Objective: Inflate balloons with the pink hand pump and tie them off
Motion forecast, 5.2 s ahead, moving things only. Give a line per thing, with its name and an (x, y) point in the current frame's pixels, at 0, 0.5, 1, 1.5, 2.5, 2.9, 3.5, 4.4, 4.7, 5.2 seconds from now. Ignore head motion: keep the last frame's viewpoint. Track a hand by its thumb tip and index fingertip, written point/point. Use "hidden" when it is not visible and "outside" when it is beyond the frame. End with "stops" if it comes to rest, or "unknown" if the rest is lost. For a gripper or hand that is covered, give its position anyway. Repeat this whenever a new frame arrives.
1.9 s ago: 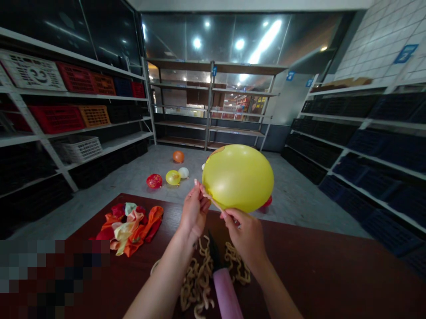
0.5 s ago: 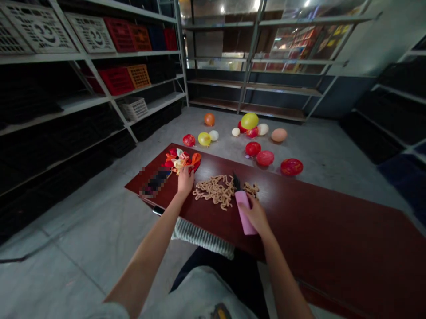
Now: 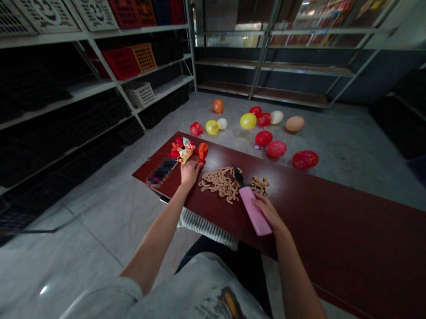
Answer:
pink hand pump: (253, 206) (262, 199) (267, 186) (279, 180) (255, 199) (254, 198) (256, 198) stops
orange balloon: (203, 167) (210, 172) (256, 167) (267, 167) (214, 149) (222, 156) (225, 157) (236, 155) stops
left hand: (201, 165)/(201, 166) (207, 158)/(210, 165) (254, 167)/(257, 168) (257, 171)/(257, 175) (223, 146)/(226, 143) (232, 148)/(236, 149) (235, 149)/(238, 152) (242, 154)/(249, 158) (240, 151)/(246, 156) (243, 153)/(250, 158)
right hand: (251, 198)/(249, 193) (264, 192)/(249, 192) (270, 181)/(257, 174) (288, 180)/(275, 169) (255, 189)/(240, 185) (253, 188)/(239, 189) (255, 187)/(240, 186) (260, 185)/(245, 186) (256, 186)/(241, 187) (258, 185)/(245, 189)

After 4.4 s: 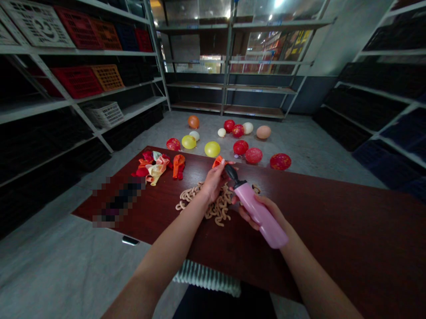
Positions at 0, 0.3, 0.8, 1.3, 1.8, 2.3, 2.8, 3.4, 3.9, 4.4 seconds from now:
pink hand pump: (257, 209) (253, 211) (254, 209) (253, 211) (242, 215) (249, 203) (243, 187) (235, 192) (238, 187) (253, 185)
orange balloon: (218, 162) (219, 163) (220, 160) (220, 164) (201, 175) (177, 166) (162, 165) (186, 169) (166, 169) (157, 171)
left hand: (224, 159)/(233, 163) (221, 156)/(229, 161) (226, 158)/(234, 163) (220, 155)/(231, 161) (220, 163)/(217, 166) (195, 157)/(192, 159) (182, 150)/(188, 165) (208, 164)/(210, 176) (188, 158)/(190, 169) (177, 152)/(184, 168)
right hand: (253, 194)/(235, 198) (248, 196)/(231, 201) (250, 195)/(235, 202) (249, 197)/(236, 203) (233, 209)/(228, 203) (249, 216)/(243, 187) (246, 196)/(244, 179) (236, 199)/(236, 184) (243, 193)/(246, 183) (253, 188)/(262, 180)

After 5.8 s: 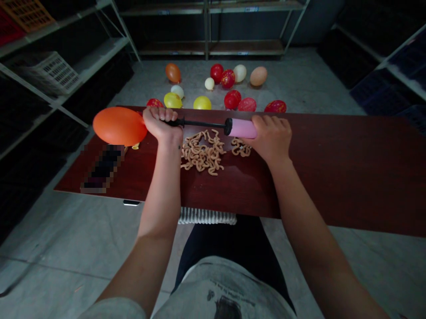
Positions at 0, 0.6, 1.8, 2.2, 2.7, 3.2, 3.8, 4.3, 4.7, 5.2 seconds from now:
pink hand pump: (240, 128) (233, 135) (245, 127) (241, 130) (228, 137) (232, 133) (243, 133) (229, 140) (230, 136) (243, 132)
orange balloon: (120, 126) (133, 124) (119, 130) (130, 127) (145, 122) (133, 128) (128, 132) (148, 125) (128, 125) (110, 132)
left hand: (151, 100)/(159, 118) (163, 101)/(177, 122) (146, 102)/(158, 120) (152, 97)/(172, 118) (183, 105)/(191, 126) (168, 109)/(171, 123) (165, 110)/(168, 124) (189, 110)/(194, 128) (169, 107)/(175, 123) (150, 106)/(157, 121)
right hand: (244, 133)/(252, 123) (233, 142)/(243, 132) (249, 131)/(257, 121) (241, 137)/(251, 128) (228, 143)/(237, 135) (237, 139)/(246, 130) (245, 139)/(254, 131) (228, 147)/(236, 137) (232, 144)/(242, 134) (244, 138)/(257, 127)

